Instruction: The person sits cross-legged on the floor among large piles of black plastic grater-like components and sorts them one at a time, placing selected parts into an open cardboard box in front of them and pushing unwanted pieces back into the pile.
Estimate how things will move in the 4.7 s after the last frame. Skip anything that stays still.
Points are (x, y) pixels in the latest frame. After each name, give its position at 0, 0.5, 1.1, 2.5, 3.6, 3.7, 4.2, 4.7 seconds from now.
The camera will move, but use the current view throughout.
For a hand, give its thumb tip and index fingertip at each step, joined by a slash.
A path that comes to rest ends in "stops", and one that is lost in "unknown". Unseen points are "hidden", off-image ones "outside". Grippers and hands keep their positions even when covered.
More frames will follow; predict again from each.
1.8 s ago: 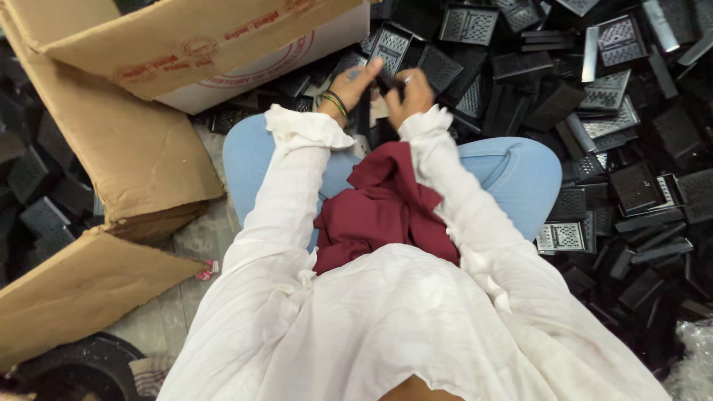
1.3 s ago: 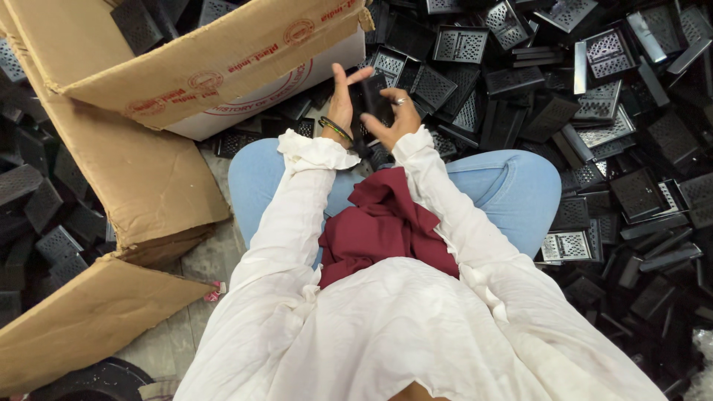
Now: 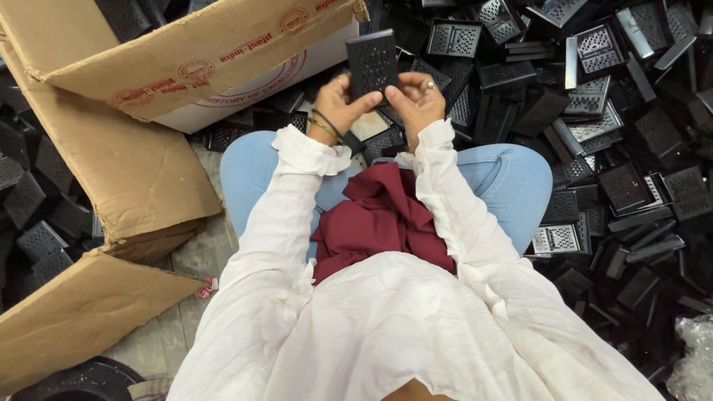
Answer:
black plastic grater piece: hidden hidden (409, 84) (434, 69) (403, 74) (407, 74) (369, 104) (363, 107)
black plastic grater piece: hidden hidden hidden (378, 94) (373, 110) (378, 106) (358, 110) (357, 110)
left hand: (375, 94)/(371, 77) (334, 54)/(346, 68) (353, 70)/(355, 83) (372, 107)/(359, 79) (360, 103)/(358, 93) (377, 111)/(362, 94) (337, 78)/(354, 68) (335, 78)/(364, 71)
right hand: (391, 89)/(403, 74) (411, 28)/outside (405, 102)/(422, 81) (423, 83)/(437, 69) (395, 91)/(388, 86) (403, 86)/(397, 82) (382, 129)/(381, 86) (373, 117)/(388, 97)

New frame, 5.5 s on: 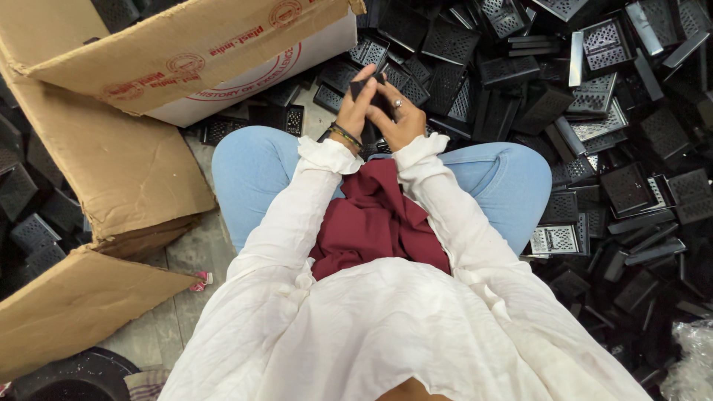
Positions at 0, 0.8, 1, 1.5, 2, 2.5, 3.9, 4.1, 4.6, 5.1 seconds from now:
black plastic grater piece: hidden (382, 86) (383, 83) (339, 78) (338, 88) (342, 86) hidden hidden hidden hidden
black plastic grater piece: hidden hidden hidden (374, 105) (373, 103) (351, 86) hidden hidden hidden hidden
black plastic grater piece: hidden hidden hidden hidden hidden hidden (439, 44) (440, 44) (343, 94) (343, 108)
right hand: (372, 108)/(380, 84) (397, 73)/(401, 62) (370, 102)/(377, 88) (372, 94)/(378, 84) (379, 136)/(386, 95) (352, 111)/(358, 84) (429, 61)/(436, 48) (433, 55)/(436, 52) (363, 93)/(374, 75) (382, 85)/(388, 66)

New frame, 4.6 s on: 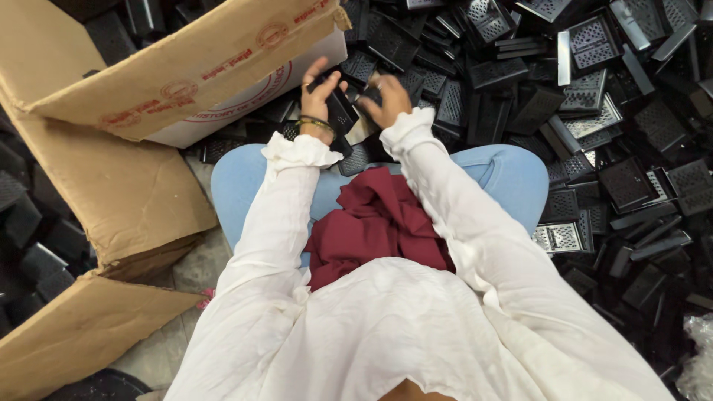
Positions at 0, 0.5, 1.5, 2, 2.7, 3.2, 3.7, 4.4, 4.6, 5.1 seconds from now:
black plastic grater piece: (339, 105) (340, 118) (351, 92) (352, 91) hidden hidden hidden hidden hidden hidden
black plastic grater piece: hidden (375, 98) (362, 107) (356, 93) hidden hidden hidden hidden hidden hidden
black plastic grater piece: hidden hidden hidden hidden hidden (391, 43) (358, 99) (358, 94) (355, 97) (366, 73)
left hand: (334, 73)/(323, 57) (352, 72)/(353, 80) (364, 83)/(357, 63) (328, 68)/(351, 47) (306, 55)/(305, 55) (329, 67)/(325, 66) (329, 60)/(350, 62) (341, 76)/(355, 65) (354, 80)/(352, 57) (369, 96)/(370, 81)
right hand: (358, 103)/(369, 85) (377, 94)/(382, 75) (353, 127)/(361, 98) (374, 98)/(374, 84) (341, 148)/(351, 128) (383, 71)/(403, 23) (352, 120)/(363, 81) (353, 120)/(363, 91) (368, 111)/(373, 84) (389, 97)/(396, 81)

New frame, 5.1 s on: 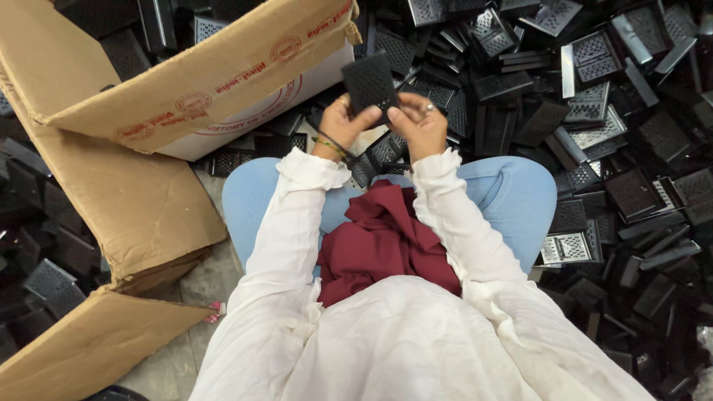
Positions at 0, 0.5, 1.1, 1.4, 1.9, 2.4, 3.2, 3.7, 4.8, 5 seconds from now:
black plastic grater piece: hidden hidden hidden (401, 92) (350, 113) (353, 121) (357, 116) (362, 118) hidden hidden
black plastic grater piece: hidden hidden hidden hidden hidden hidden hidden hidden (383, 112) (357, 101)
left hand: (373, 108)/(373, 94) (326, 81)/(341, 89) (361, 101)/(360, 108) (373, 106)/(368, 103) (355, 97)/(349, 68) (365, 96)/(358, 87) (315, 75)/(358, 78) (366, 98)/(364, 79) (366, 85)/(353, 87) (372, 88)/(353, 73)
right hand: (394, 109)/(400, 93) outside (420, 83)/(419, 53) (419, 103)/(418, 84) (408, 108)/(415, 88) (418, 120)/(415, 114) (360, 141)/(368, 112) (376, 125)/(379, 104) (379, 128)/(383, 119) (353, 122)/(351, 114)

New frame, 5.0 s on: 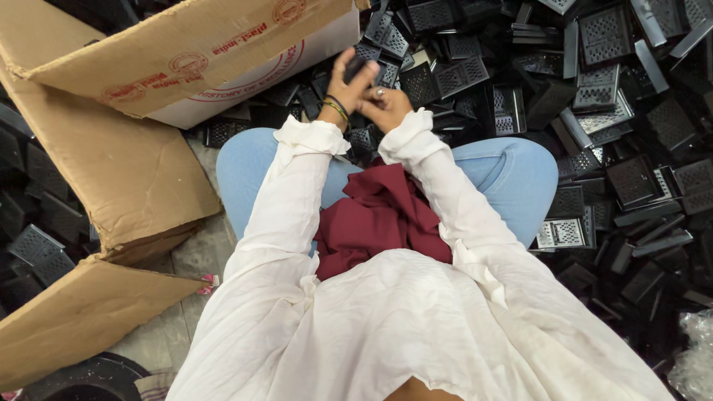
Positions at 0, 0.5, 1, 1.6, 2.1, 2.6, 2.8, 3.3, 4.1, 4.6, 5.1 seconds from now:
black plastic grater piece: (358, 76) (344, 94) (364, 97) (363, 82) (365, 53) hidden hidden hidden hidden hidden hidden
black plastic grater piece: hidden hidden hidden hidden hidden hidden hidden hidden (341, 77) (345, 91) (336, 83)
left hand: (374, 62)/(354, 46) (354, 54)/(347, 51) (368, 62)/(378, 67) (365, 64)/(367, 51) (317, 42)/(350, 26) (314, 42)/(327, 48) (317, 44)/(331, 51) (335, 58)/(328, 53) (347, 76)/(329, 68) (347, 107)/(356, 93) (306, 74)/(336, 45)
right hand: (353, 98)/(351, 89) (409, 90)/(432, 60) (365, 98)/(372, 78) (358, 109)/(369, 83) (390, 66)/(401, 46) unknown

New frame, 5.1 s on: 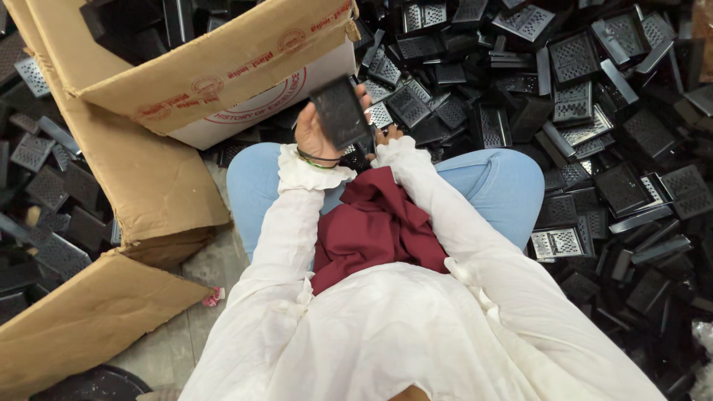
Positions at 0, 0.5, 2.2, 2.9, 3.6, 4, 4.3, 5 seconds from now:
left hand: (313, 105)/(339, 80) (301, 87)/(335, 81) unknown
right hand: (374, 160)/(383, 138) (381, 156)/(395, 133) (396, 130)/(399, 114) (393, 130)/(395, 123) (396, 109)/(400, 100) (394, 110)/(399, 100) (390, 117)/(394, 105) (390, 145)/(393, 125)

